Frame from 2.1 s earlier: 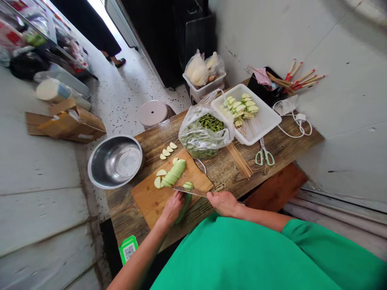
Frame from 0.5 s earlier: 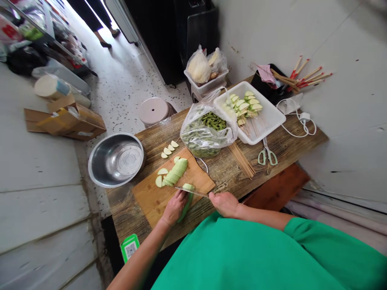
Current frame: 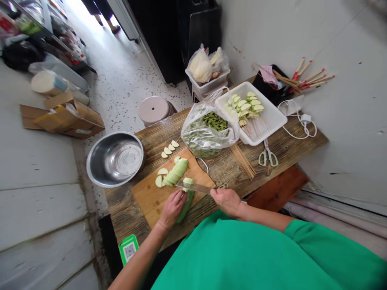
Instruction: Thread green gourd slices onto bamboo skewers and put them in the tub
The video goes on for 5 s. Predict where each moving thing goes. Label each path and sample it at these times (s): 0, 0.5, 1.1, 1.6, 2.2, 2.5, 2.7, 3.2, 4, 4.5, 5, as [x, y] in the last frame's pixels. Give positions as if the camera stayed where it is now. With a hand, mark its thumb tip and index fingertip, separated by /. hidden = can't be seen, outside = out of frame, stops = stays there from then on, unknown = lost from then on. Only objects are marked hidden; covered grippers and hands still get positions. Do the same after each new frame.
steel cleaver: [198, 188] [202, 189] [196, 194] [197, 194] [196, 192] [196, 195] [196, 196] [195, 192] [194, 196] [194, 196] [193, 199]
left hand: [185, 201]/[188, 193] [196, 180]/[191, 187] [186, 202]/[191, 197] [186, 202]/[192, 197] [187, 202]/[191, 195] [186, 202]/[190, 198] [186, 202]/[190, 198] [185, 204]/[191, 195] [185, 204]/[190, 197] [185, 206]/[191, 199] [185, 206]/[190, 201]
right hand: [218, 196]/[215, 195] [218, 193]/[216, 191] [218, 204]/[215, 203] [217, 203]/[214, 201] [216, 201]/[214, 200] [216, 205]/[214, 203] [217, 205]/[214, 204] [215, 200]/[212, 198] [214, 205]/[211, 202] [214, 205]/[211, 202] [214, 208]/[211, 207]

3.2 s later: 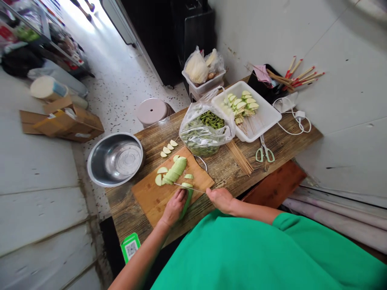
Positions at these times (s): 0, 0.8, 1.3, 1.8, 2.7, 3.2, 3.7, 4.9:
steel cleaver: [194, 189] [193, 194] [193, 193] [192, 196] [191, 199] [192, 197] [192, 200] [190, 202]
green gourd half: [186, 205] [185, 207] [186, 207] [185, 208] [186, 209] [186, 209] [186, 212] [186, 213]
left hand: [185, 201]/[190, 193] [184, 201]/[189, 195] [184, 204]/[190, 197] [185, 204]/[189, 199] [184, 206]/[189, 200] [184, 206]/[188, 199] [184, 208]/[188, 202] [183, 210]/[188, 203]
right hand: [213, 196]/[210, 195] [213, 201]/[210, 199] [213, 200]/[210, 199] [212, 204]/[210, 203] [212, 205]/[209, 204] [211, 203]/[209, 201] [212, 206]/[209, 205] [210, 208]/[208, 206]

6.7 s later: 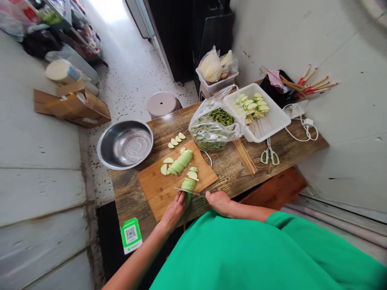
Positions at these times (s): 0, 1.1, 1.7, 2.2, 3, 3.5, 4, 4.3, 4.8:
left hand: [184, 203]/[189, 191] [183, 206]/[191, 195] [183, 205]/[189, 195] [182, 206]/[189, 197] [182, 205]/[188, 195] [181, 207]/[186, 198] [179, 209]/[185, 199] [189, 186]/[184, 196] [176, 203]/[179, 198]

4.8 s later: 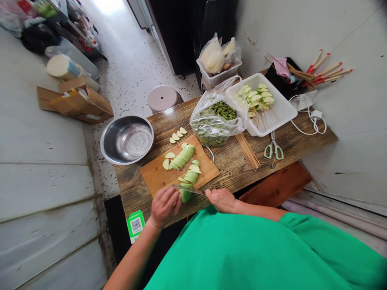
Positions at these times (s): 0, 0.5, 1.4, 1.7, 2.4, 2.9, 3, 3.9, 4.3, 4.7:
left hand: [178, 197]/[180, 192] [184, 201]/[188, 195] [183, 200]/[190, 192] [182, 200]/[186, 194] [182, 200]/[184, 189] [194, 181]/[186, 190] [195, 181]/[186, 189] [183, 202]/[188, 195] stops

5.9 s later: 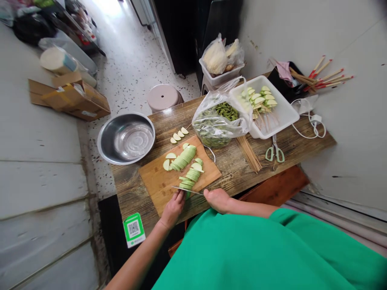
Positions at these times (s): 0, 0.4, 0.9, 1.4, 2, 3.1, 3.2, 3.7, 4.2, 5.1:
steel cleaver: [192, 191] [191, 193] [190, 194] [191, 194] [190, 195] [190, 198] [190, 198] [188, 201] [190, 199] [188, 202]
green gourd half: [187, 195] [186, 196] [185, 198] [185, 198] [185, 198] [183, 199] [183, 199] [183, 204] stops
left hand: [182, 202]/[188, 194] [183, 202]/[188, 195] [182, 204]/[188, 198] [182, 204]/[187, 197] [182, 205]/[187, 198] [182, 206]/[187, 200] [182, 206]/[187, 200] [182, 208]/[187, 203] stops
right hand: [211, 199]/[208, 197] [210, 200]/[208, 199] [210, 202]/[208, 200] [210, 201]/[209, 201] [211, 202]/[208, 200] [210, 202]/[207, 202] [209, 202]/[207, 202] [209, 206]/[208, 206] [210, 204]/[206, 202] [208, 208]/[206, 207]

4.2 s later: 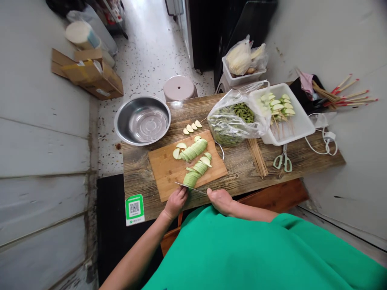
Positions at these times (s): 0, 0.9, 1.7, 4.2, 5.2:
steel cleaver: [195, 189] [195, 190] [194, 185] [242, 155] [242, 155]

